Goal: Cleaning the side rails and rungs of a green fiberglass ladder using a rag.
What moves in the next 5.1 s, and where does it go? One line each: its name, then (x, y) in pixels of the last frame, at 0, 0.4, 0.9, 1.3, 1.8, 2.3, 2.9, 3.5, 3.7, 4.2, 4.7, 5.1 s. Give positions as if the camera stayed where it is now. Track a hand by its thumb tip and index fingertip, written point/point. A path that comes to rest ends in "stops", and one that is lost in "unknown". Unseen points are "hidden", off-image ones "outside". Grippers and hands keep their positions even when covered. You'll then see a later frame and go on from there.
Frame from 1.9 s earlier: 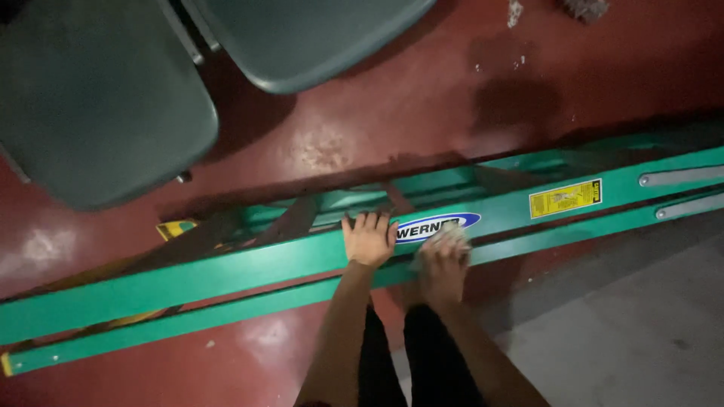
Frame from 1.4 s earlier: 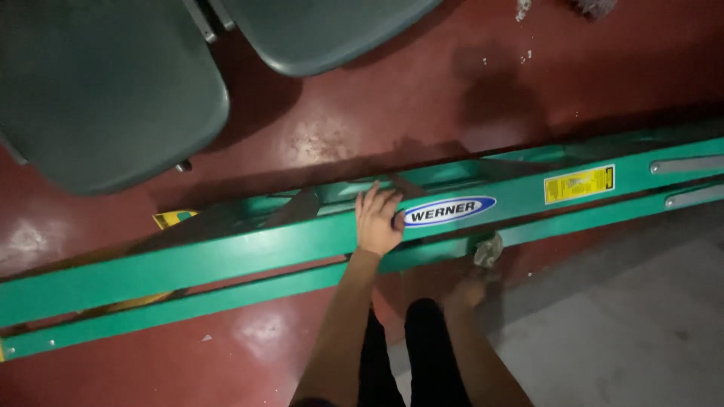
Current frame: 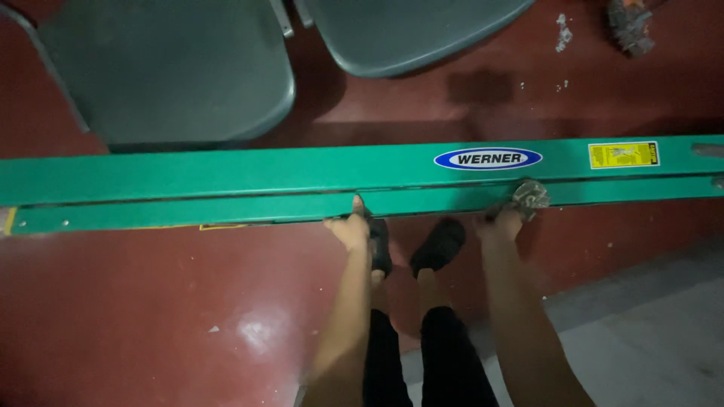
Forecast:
green fiberglass stepladder: (452, 170) (447, 175) (392, 224) (381, 238) (398, 301) (407, 339) (414, 352) (434, 348) (417, 345) (424, 332) (430, 325) (443, 289)
gray patterned rag: (529, 197) (525, 201) (430, 201) (416, 211) (437, 272) (445, 313) (454, 342) (483, 321) (460, 317) (480, 303) (367, 313) (408, 279)
left hand: (358, 199)/(329, 205) (353, 209)/(304, 230) (382, 230)/(360, 204) (375, 238)/(348, 220) (389, 308)/(364, 283) (407, 349)/(389, 300) (411, 356)/(393, 341) (420, 353)/(395, 327) (416, 356)/(398, 323) (310, 320)/(297, 304) (309, 309)/(298, 293) (319, 281)/(305, 269)
right hand: (514, 205)/(504, 198) (519, 202)/(517, 195) (406, 229)/(415, 203) (401, 245)/(401, 214) (420, 275)/(429, 265) (424, 328)/(432, 311) (425, 350)/(436, 326) (480, 331)/(474, 315) (442, 333)/(447, 314) (465, 315)/(465, 295) (361, 335)/(356, 314) (384, 293)/(390, 272)

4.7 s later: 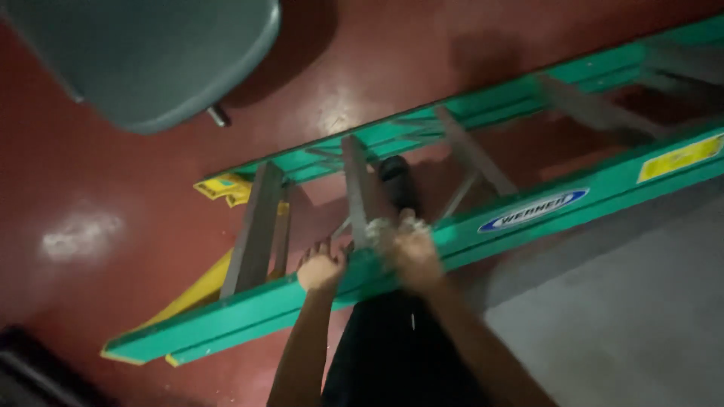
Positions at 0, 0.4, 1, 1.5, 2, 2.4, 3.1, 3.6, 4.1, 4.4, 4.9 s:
green fiberglass stepladder: (464, 237) (470, 196) (444, 208) (403, 222) (402, 214) (415, 225) (417, 238) (412, 237) (418, 242) (423, 239) (421, 229)
gray patterned rag: (396, 235) (431, 190) (345, 240) (309, 268) (295, 271) (305, 267) (310, 280) (320, 238) (313, 240) (320, 236) (334, 257)
left hand: (339, 249)/(325, 237) (342, 217)/(326, 210) (249, 267)/(238, 258) (281, 276)/(272, 263) (271, 283)/(259, 270) (282, 281)/(266, 268) (287, 289)/(270, 275) (323, 286)/(304, 268) (324, 287)/(302, 272) (328, 285)/(307, 266) (319, 282)/(292, 261)
right hand: (395, 257)/(385, 238) (409, 211)/(410, 188) (332, 270)/(330, 250) (302, 297)/(298, 277) (306, 291)/(295, 279) (312, 295)/(301, 275) (315, 305)/(301, 290) (311, 262)/(302, 240) (318, 271)/(312, 251) (320, 255)/(311, 233) (334, 289)/(326, 272)

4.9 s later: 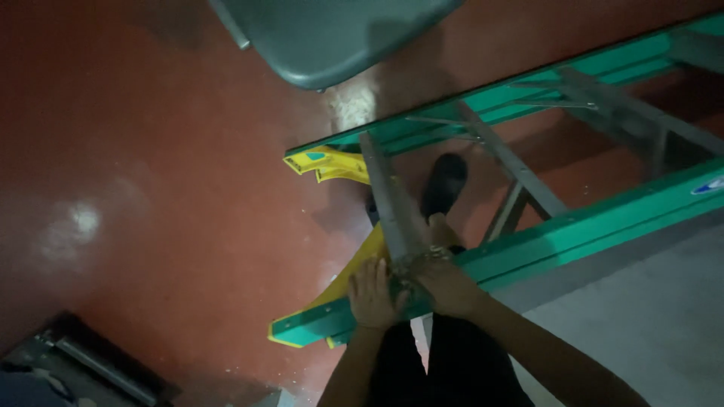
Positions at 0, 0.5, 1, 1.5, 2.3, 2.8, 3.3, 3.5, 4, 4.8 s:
green fiberglass stepladder: (543, 243) (579, 222) (609, 202) (561, 195) (514, 159) (513, 149) (486, 168) (500, 156) (495, 168) (446, 189)
gray patterned rag: (423, 262) (495, 232) (550, 202) (442, 224) (414, 208) (466, 182) (359, 196) (444, 152) (318, 208) (325, 203)
left hand: (407, 287)/(380, 259) (370, 280)/(361, 265) (439, 269)/(429, 245) (439, 254)/(429, 242) (388, 194)/(394, 169) (351, 220)/(345, 198) (294, 224)/(278, 206) (290, 226)/(275, 207) (288, 228)/(275, 208) (244, 234)/(221, 212)
right hand: (420, 297)/(412, 277) (489, 244)/(485, 232) (535, 225)/(537, 212) (449, 253)/(439, 234) (410, 234)/(412, 205) (447, 213)/(464, 179) (355, 225)/(352, 201) (430, 178)/(446, 152) (314, 241)/(310, 209) (311, 230)/(317, 197)

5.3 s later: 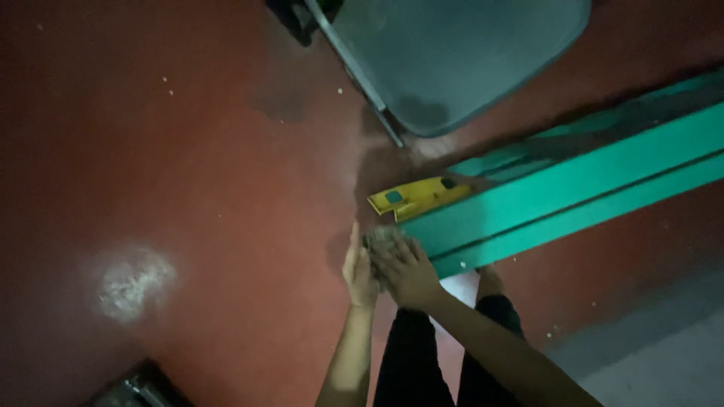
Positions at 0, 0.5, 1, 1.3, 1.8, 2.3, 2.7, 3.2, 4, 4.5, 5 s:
green fiberglass stepladder: (577, 187) (575, 198) (592, 198) (616, 184) (668, 156) (674, 159) (621, 167) (690, 155) (670, 158) (659, 160) (610, 174)
gray patterned rag: (387, 244) (486, 193) (420, 273) (549, 232) (595, 181) (529, 212) (676, 150) (604, 162) (567, 174) (525, 181) (657, 149)
left hand: (363, 248)/(354, 230) (411, 257)/(397, 227) (418, 257)/(411, 227) (427, 257)/(417, 230) (497, 227)/(483, 200) (496, 225)/(484, 193) (497, 219)/(484, 188) (504, 224)/(482, 194) (501, 225)/(484, 195) (506, 229)/(487, 200) (506, 228)/(485, 201)
right hand: (383, 278)/(372, 252) (490, 219)/(489, 191) (401, 300)/(407, 272) (530, 253)/(553, 231) (581, 201)/(604, 178) (524, 240)/(529, 210) (630, 170)/(664, 140) (587, 182)/(594, 157) (554, 198)/(555, 171) (512, 206)/(522, 177) (628, 175)/(649, 142)

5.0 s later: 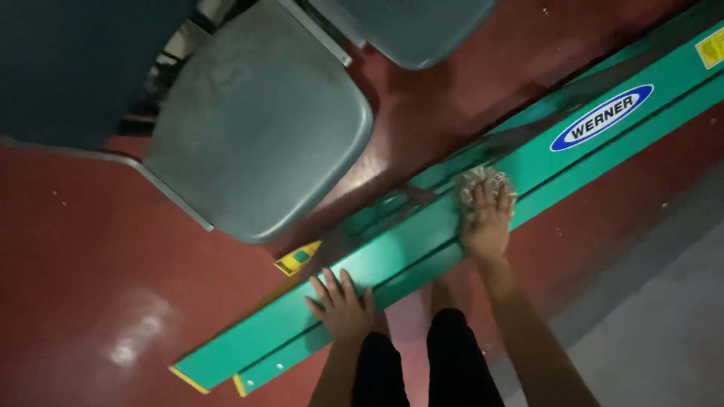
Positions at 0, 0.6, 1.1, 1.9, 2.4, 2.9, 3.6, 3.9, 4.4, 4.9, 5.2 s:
green fiberglass stepladder: (447, 220) (483, 208) (492, 207) (491, 178) (462, 195) (462, 179) (458, 168) (447, 180) (449, 167) (416, 144) (385, 94)
gray patterned rag: (484, 189) (554, 157) (547, 200) (410, 249) (386, 259) (387, 240) (386, 258) (373, 274) (377, 263) (354, 246) (330, 196)
left hand: (371, 287)/(345, 268) (407, 231)/(390, 221) (407, 228)/(392, 216) (304, 275)/(290, 252) (285, 279)/(275, 259) (283, 258)/(271, 238) (281, 259)/(260, 248) (282, 269)/(266, 258) (283, 270)/(272, 256) (233, 228)/(238, 235) (182, 171)/(184, 177)
right hand: (470, 214)/(476, 185) (533, 183)/(551, 154) (535, 213)/(561, 205) (392, 271)/(418, 248) (376, 278)/(390, 253) (372, 260)/(386, 233) (387, 250)/(382, 242) (391, 256)/(383, 252) (356, 265)/(376, 251) (335, 296)/(362, 271) (306, 219)/(338, 189)

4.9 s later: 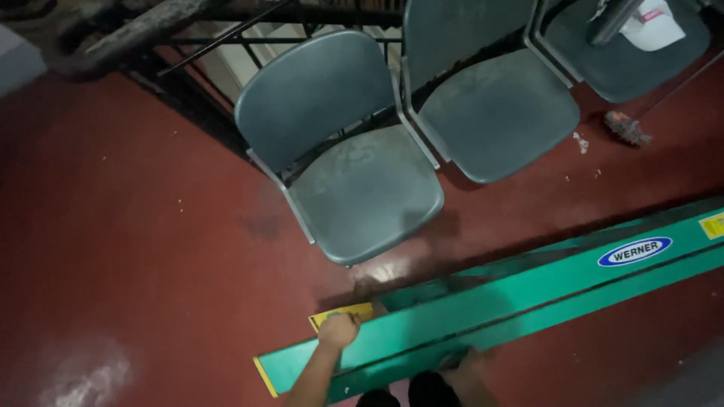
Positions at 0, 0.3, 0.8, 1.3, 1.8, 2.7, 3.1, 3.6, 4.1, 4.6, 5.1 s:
green fiberglass stepladder: (532, 292) (532, 258) (526, 146) (498, 8) outside outside outside outside (469, 12) (486, 68) (482, 72)
gray patterned rag: (455, 360) (456, 313) (485, 207) (509, 63) (527, 39) (468, 62) (552, 49) outside outside outside outside
left hand: (357, 317)/(351, 323) (357, 264)/(346, 267) (365, 114)/(350, 123) outside outside outside outside outside (388, 115)/(368, 74) (377, 139)/(366, 98) (373, 132)/(359, 86)
right hand: (435, 405)/(457, 385) (434, 328)/(461, 308) (499, 188)/(487, 185) (548, 28)/(524, 17) (563, 2)/outside (517, 30)/(483, 22) (573, 48)/(567, 30) outside outside outside outside

